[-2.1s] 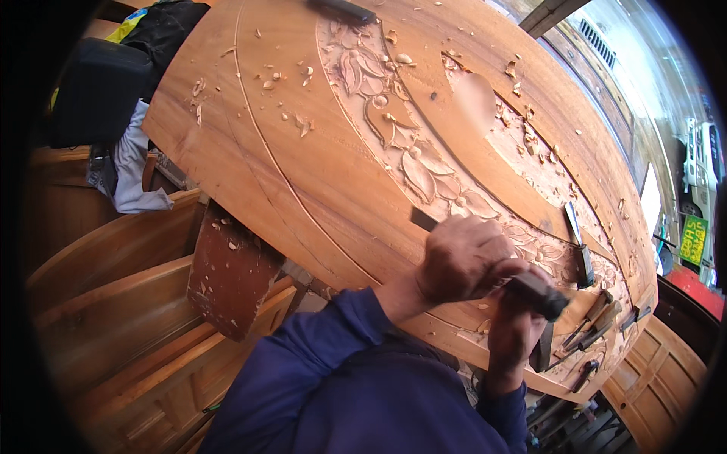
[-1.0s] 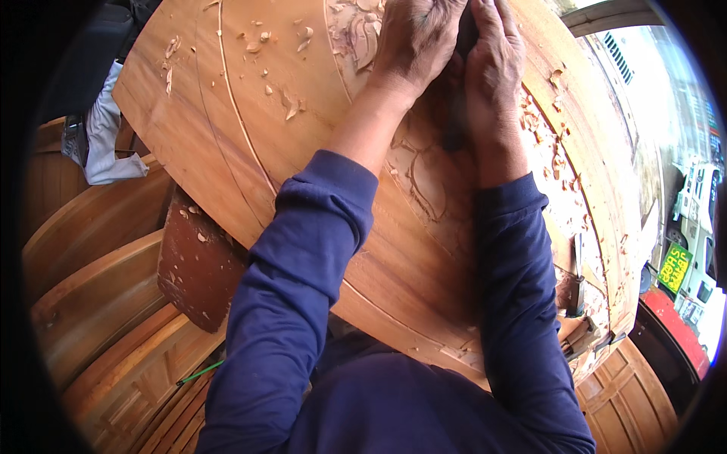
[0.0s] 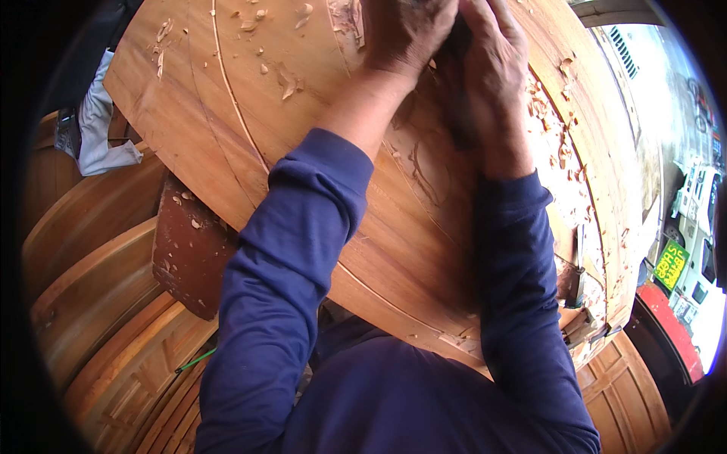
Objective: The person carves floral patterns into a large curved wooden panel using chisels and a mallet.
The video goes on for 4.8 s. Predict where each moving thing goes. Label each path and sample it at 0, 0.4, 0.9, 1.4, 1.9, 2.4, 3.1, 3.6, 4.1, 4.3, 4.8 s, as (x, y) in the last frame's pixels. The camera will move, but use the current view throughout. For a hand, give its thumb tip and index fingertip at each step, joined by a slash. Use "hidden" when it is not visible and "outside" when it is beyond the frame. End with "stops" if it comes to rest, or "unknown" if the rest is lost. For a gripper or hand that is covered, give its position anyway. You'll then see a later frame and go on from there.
wide flat chisel with dark wooden handle: (457, 54) (447, 54) (463, 62) (530, 52) (470, 42) (459, 52) (452, 62) (454, 65) (469, 63) (501, 61) (546, 255)
right hand: outside outside outside (554, 7)/outside outside outside outside outside outside outside (566, 306)/(604, 301)

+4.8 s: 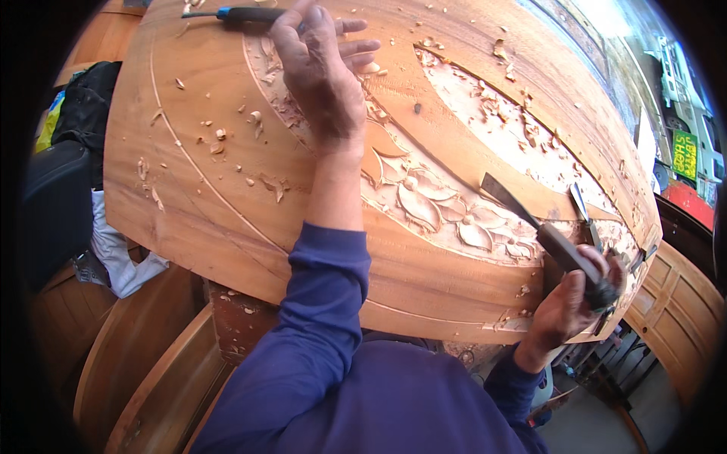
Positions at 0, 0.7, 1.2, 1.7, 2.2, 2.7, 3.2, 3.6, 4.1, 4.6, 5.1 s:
wide flat chisel with dark wooden handle: (545, 233) (483, 276) (411, 267) (393, 258) (393, 239) (390, 250) (399, 262) (402, 256) (403, 261) (410, 260) (411, 244)
left hand: (313, 12)/(326, 5) (433, 273)/(459, 243) (441, 285)/(417, 268) (442, 259)/(418, 251) (447, 243)/(419, 237) (444, 254)/(428, 245) (443, 262)/(424, 256) (445, 263)/(423, 255) (442, 269)/(418, 259) (448, 271)/(425, 263) (457, 249)/(433, 243)
right hand: (575, 272)/(611, 254) (470, 313)/(492, 280) (386, 297)/(406, 260) (378, 282)/(405, 246) (391, 264)/(402, 229) (397, 270)/(408, 234) (398, 286)/(408, 250) (399, 279)/(410, 245) (399, 283)/(408, 250) (406, 287)/(412, 255) (414, 268)/(414, 239)

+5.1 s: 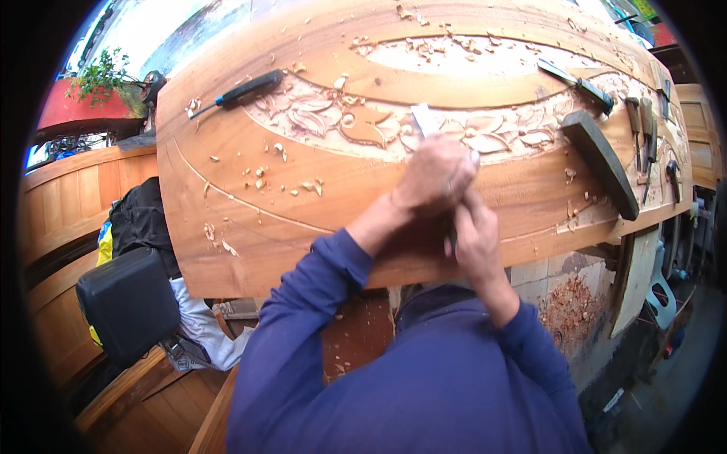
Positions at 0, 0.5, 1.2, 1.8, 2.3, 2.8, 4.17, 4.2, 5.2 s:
wide flat chisel with dark wooden handle: (442, 182) (455, 195) (456, 193) (457, 191) (457, 181) (494, 203) (454, 71) (457, 71) (441, 64)
left hand: (475, 160)/(459, 173) (488, 175)/(466, 190) (491, 172)/(467, 188) (490, 172)/(470, 186) (495, 171)/(475, 178) (508, 232)/(523, 184) (429, 105)/(431, 100) (430, 104)/(433, 99) (425, 108)/(416, 105)
right hand: (457, 202)/(444, 179) (466, 218)/(458, 192) (470, 214)/(463, 188) (472, 214)/(463, 188) (477, 207)/(464, 186) (537, 237)/(525, 202) (484, 28)/(486, 26) (488, 27)/(490, 25) (458, 17)/(459, 13)

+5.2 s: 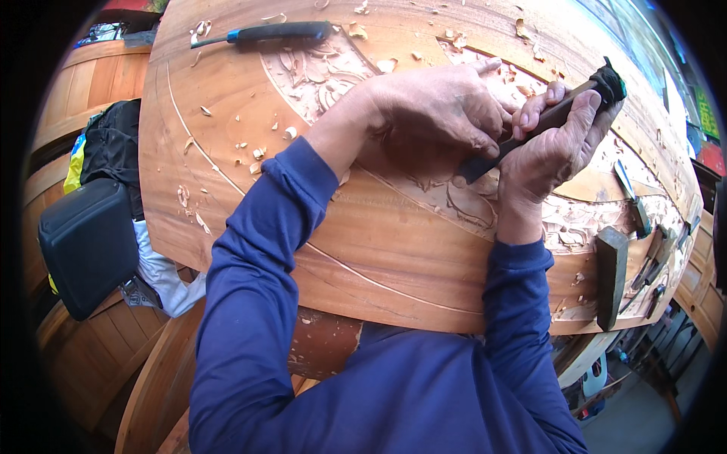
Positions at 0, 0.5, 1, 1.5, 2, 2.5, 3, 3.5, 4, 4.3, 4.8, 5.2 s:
wide flat chisel with dark wooden handle: (536, 125) (534, 122) (530, 124) (497, 90) (531, 105) (564, 125) (568, 283) (521, 301) (501, 327) (545, 290) (573, 123) (572, 125)
shiny-bladed chisel with black handle: (632, 200) (632, 200) (632, 200) (632, 200) (632, 200) (632, 200) (632, 200) (632, 200) (632, 200) (632, 200) (625, 184) (628, 281)
left hand: (487, 157)/(476, 143) (487, 157)/(473, 143) (482, 157)/(480, 152) (467, 112)/(472, 106) (476, 52)/(476, 76) (468, 21)/(485, 59) (460, 16)/(472, 39) (443, 157)/(455, 109) (476, 338)/(510, 328) (545, 290)/(563, 283) (591, 143)/(592, 114) (517, 351)/(548, 340)
right hand: (594, 95)/(592, 85) (596, 93)/(599, 74) (598, 94)/(587, 69) (531, 40)/(526, 16) (586, 66)/(568, 53) (627, 96)/(597, 85) (593, 315)/(611, 299) (514, 332)/(531, 310) (501, 347)/(517, 326) (578, 350)/(585, 328) (627, 197)/(641, 181) (603, 289)/(624, 275)

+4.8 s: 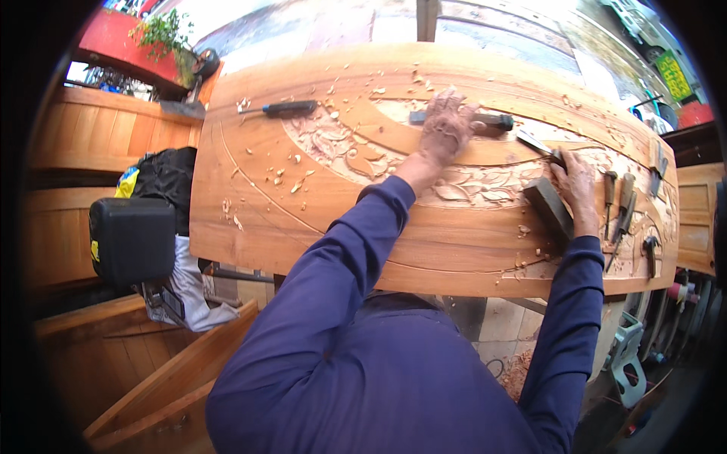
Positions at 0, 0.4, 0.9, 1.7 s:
shiny-bladed chisel with black handle: (551, 154) (560, 207) (432, 247) (428, 238)
left hand: (485, 127)/(477, 108) (470, 289)/(490, 266) (453, 271)/(443, 259) (459, 234)/(443, 242)
right hand: (558, 164)/(565, 145) (543, 227)/(556, 206) (427, 281)/(426, 276) (434, 258)/(428, 256)

